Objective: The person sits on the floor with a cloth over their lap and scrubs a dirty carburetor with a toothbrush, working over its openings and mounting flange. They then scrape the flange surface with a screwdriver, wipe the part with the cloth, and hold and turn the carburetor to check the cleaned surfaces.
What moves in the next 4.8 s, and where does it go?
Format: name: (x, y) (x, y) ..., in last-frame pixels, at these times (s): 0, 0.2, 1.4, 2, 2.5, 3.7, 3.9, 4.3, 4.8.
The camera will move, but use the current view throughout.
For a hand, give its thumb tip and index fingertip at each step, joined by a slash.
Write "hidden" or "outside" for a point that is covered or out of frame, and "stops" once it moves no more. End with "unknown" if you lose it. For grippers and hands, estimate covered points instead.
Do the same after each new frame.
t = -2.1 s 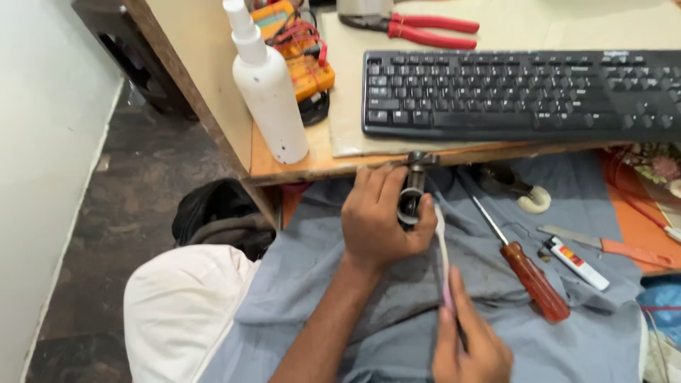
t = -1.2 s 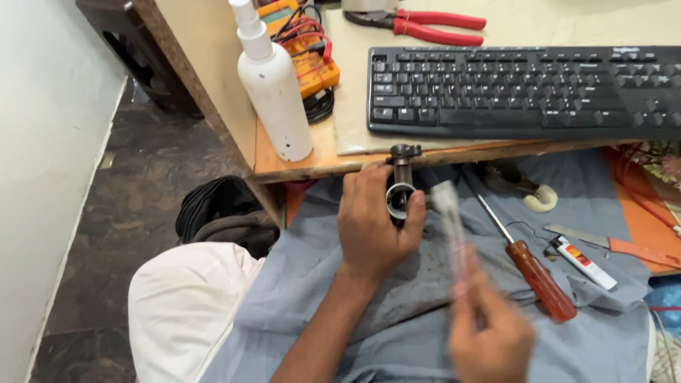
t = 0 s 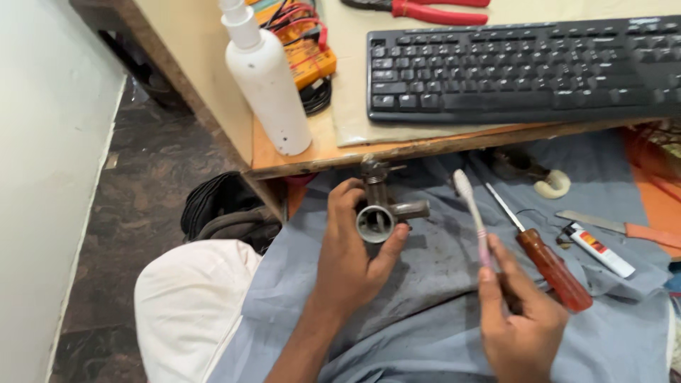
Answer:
dirty metal carburetor: (381, 211) (378, 212) (361, 240) (364, 244) (367, 246) (363, 245) stops
pink and white toothbrush: (481, 236) (482, 241) (433, 255) (403, 255) (399, 268) (391, 287) (368, 262) (370, 268) (431, 257)
left hand: (404, 227)/(364, 190) (399, 229)/(362, 193) (362, 271)/(341, 214) (362, 273)/(356, 222) (363, 268)/(353, 219) (360, 276)/(331, 203) (359, 277)/(330, 204) (363, 277)/(329, 202) (364, 274)/(339, 207)
right hand: (469, 281)/(478, 250) (482, 277)/(490, 245) (468, 272)/(443, 250) (440, 287)/(427, 263) (423, 305)/(411, 271) (407, 315)/(396, 280) (396, 309)/(386, 277) (388, 309)/(381, 273) (458, 302)/(444, 265)

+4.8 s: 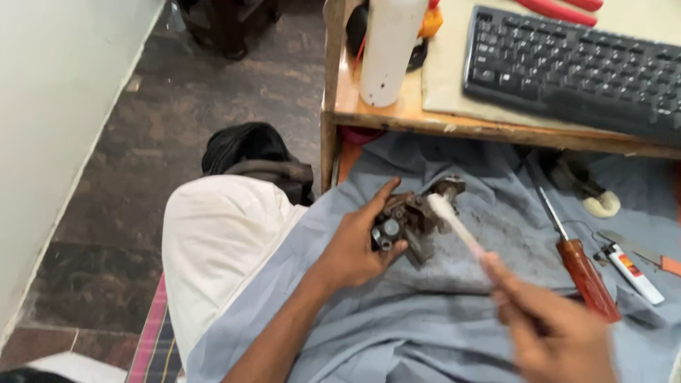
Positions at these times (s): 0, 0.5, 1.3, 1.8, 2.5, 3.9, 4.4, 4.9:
dirty metal carburetor: (413, 218) (420, 228) (421, 230) (455, 244) (460, 237) stops
pink and white toothbrush: (476, 248) (482, 238) (504, 243) (530, 274) (508, 270) (536, 279) (503, 242) (512, 256)
left hand: (406, 249)/(397, 179) (400, 256)/(413, 191) (393, 254)/(414, 192) (429, 266)/(461, 226) (436, 269)/(450, 201) (437, 255)/(472, 210) (437, 256)/(460, 219) (437, 258)/(467, 199)
right hand: (494, 295)/(488, 258) (518, 282)/(504, 254) (540, 272)/(521, 243) (559, 315)/(550, 281) (519, 309)/(520, 281) (548, 325)/(557, 293) (515, 282)/(515, 254) (520, 293)/(524, 261)

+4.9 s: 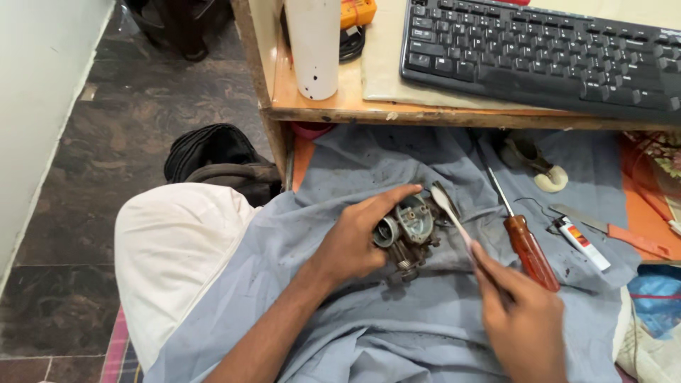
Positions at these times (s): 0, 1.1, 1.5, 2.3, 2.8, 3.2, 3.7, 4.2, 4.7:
dirty metal carburetor: (411, 228) (411, 230) (407, 227) (417, 240) (422, 233) (394, 207) stops
pink and white toothbrush: (466, 237) (457, 244) (474, 261) (461, 235) (458, 245) (472, 253) (451, 212) stops
left hand: (392, 246)/(414, 185) (399, 253)/(410, 194) (404, 252)/(407, 192) (375, 257)/(426, 211) (390, 245)/(431, 194) (374, 223)/(398, 170) (382, 228)/(395, 173) (383, 229)/(397, 174) (376, 223)/(394, 172)
right hand: (476, 273)/(478, 241) (470, 286)/(473, 256) (492, 304)/(493, 277) (474, 282)/(479, 251) (470, 289)/(473, 260) (483, 290)/(488, 264) (469, 251)/(472, 223) (465, 255)/(466, 228) (464, 248)/(466, 220)

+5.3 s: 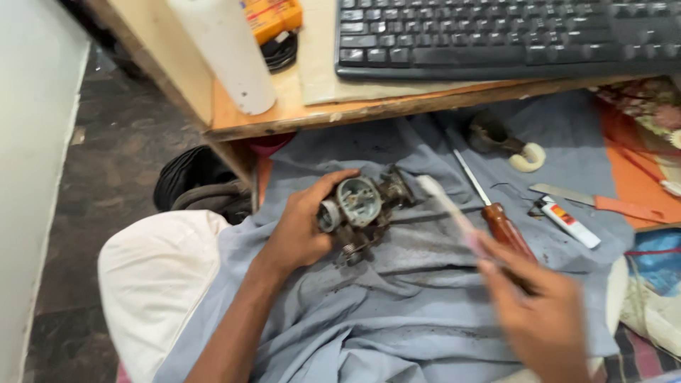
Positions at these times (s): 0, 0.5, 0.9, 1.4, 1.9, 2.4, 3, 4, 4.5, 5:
dirty metal carburetor: (361, 207) (360, 207) (350, 225) (351, 232) (378, 215) (379, 209) stops
pink and white toothbrush: (467, 231) (473, 247) (425, 187) (404, 172) (405, 175) (442, 245) (436, 226) (459, 254) (438, 233) (449, 238)
left hand: (351, 229)/(356, 171) (350, 229)/(353, 172) (342, 247)/(343, 194) (321, 274)/(340, 201) (386, 246)/(367, 192) (385, 237)/(368, 193) (385, 236)/(369, 198) (386, 234)/(367, 198) (382, 228)/(364, 192) (381, 237)/(364, 195)
right hand: (482, 263)/(480, 233) (493, 284)/(492, 254) (430, 220)/(437, 194) (399, 203)/(404, 182) (407, 212)/(411, 188) (460, 271)/(456, 242) (464, 272)/(460, 244) (478, 279)/(473, 250) (454, 262)/(451, 234) (471, 264)/(467, 236)

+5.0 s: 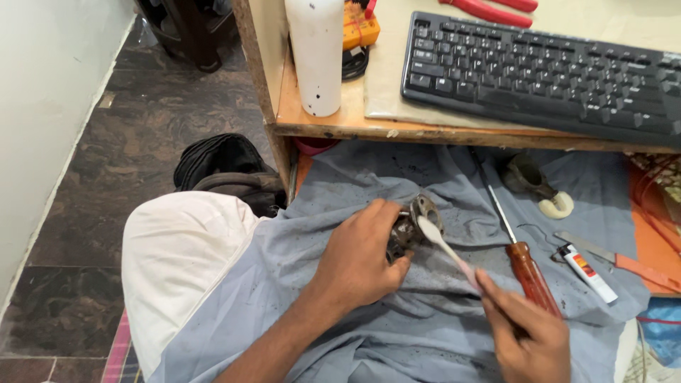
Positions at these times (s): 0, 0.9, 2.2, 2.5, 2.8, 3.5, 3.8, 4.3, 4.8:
pink and white toothbrush: (467, 271) (481, 291) (513, 285) (500, 282) (487, 267) (477, 260) (494, 275) (505, 297) (485, 264)
left hand: (407, 257)/(398, 214) (400, 261)/(394, 215) (440, 246)/(430, 221) (437, 252)/(432, 224) (434, 252)/(434, 226) (433, 261)/(434, 227) stops
right hand: (485, 301)/(486, 272) (493, 318)/(490, 291) (517, 305)/(518, 265) (510, 310)/(508, 274) (504, 301)/(508, 273) (502, 299)/(501, 269) (519, 314)/(515, 282) (520, 319)/(503, 301) (512, 302)/(508, 273)

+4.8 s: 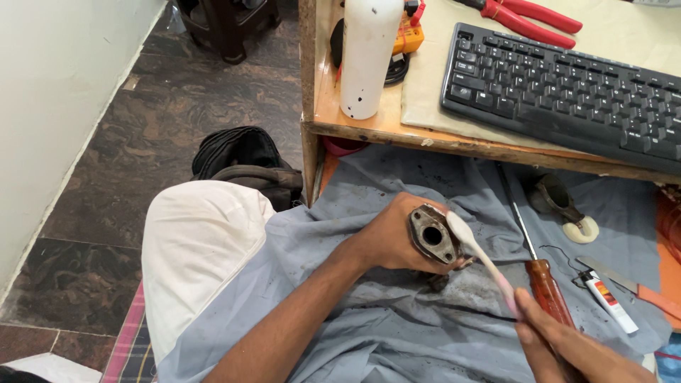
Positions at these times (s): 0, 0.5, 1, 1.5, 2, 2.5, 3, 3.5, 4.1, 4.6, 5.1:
pink and white toothbrush: (502, 283) (511, 287) (523, 298) (519, 297) (497, 277) (504, 291) (517, 315) (516, 321) (513, 311) (495, 271) (503, 295)
right hand: (527, 325)/(525, 295) (537, 331)/(536, 302) (551, 342)/(545, 304) (534, 340)/(539, 316) (523, 332)/(530, 305) (528, 334)/(527, 304) (528, 348)/(527, 316) (527, 352)/(530, 318) (525, 352)/(524, 312) (523, 325)/(524, 294) (528, 354)/(532, 323)

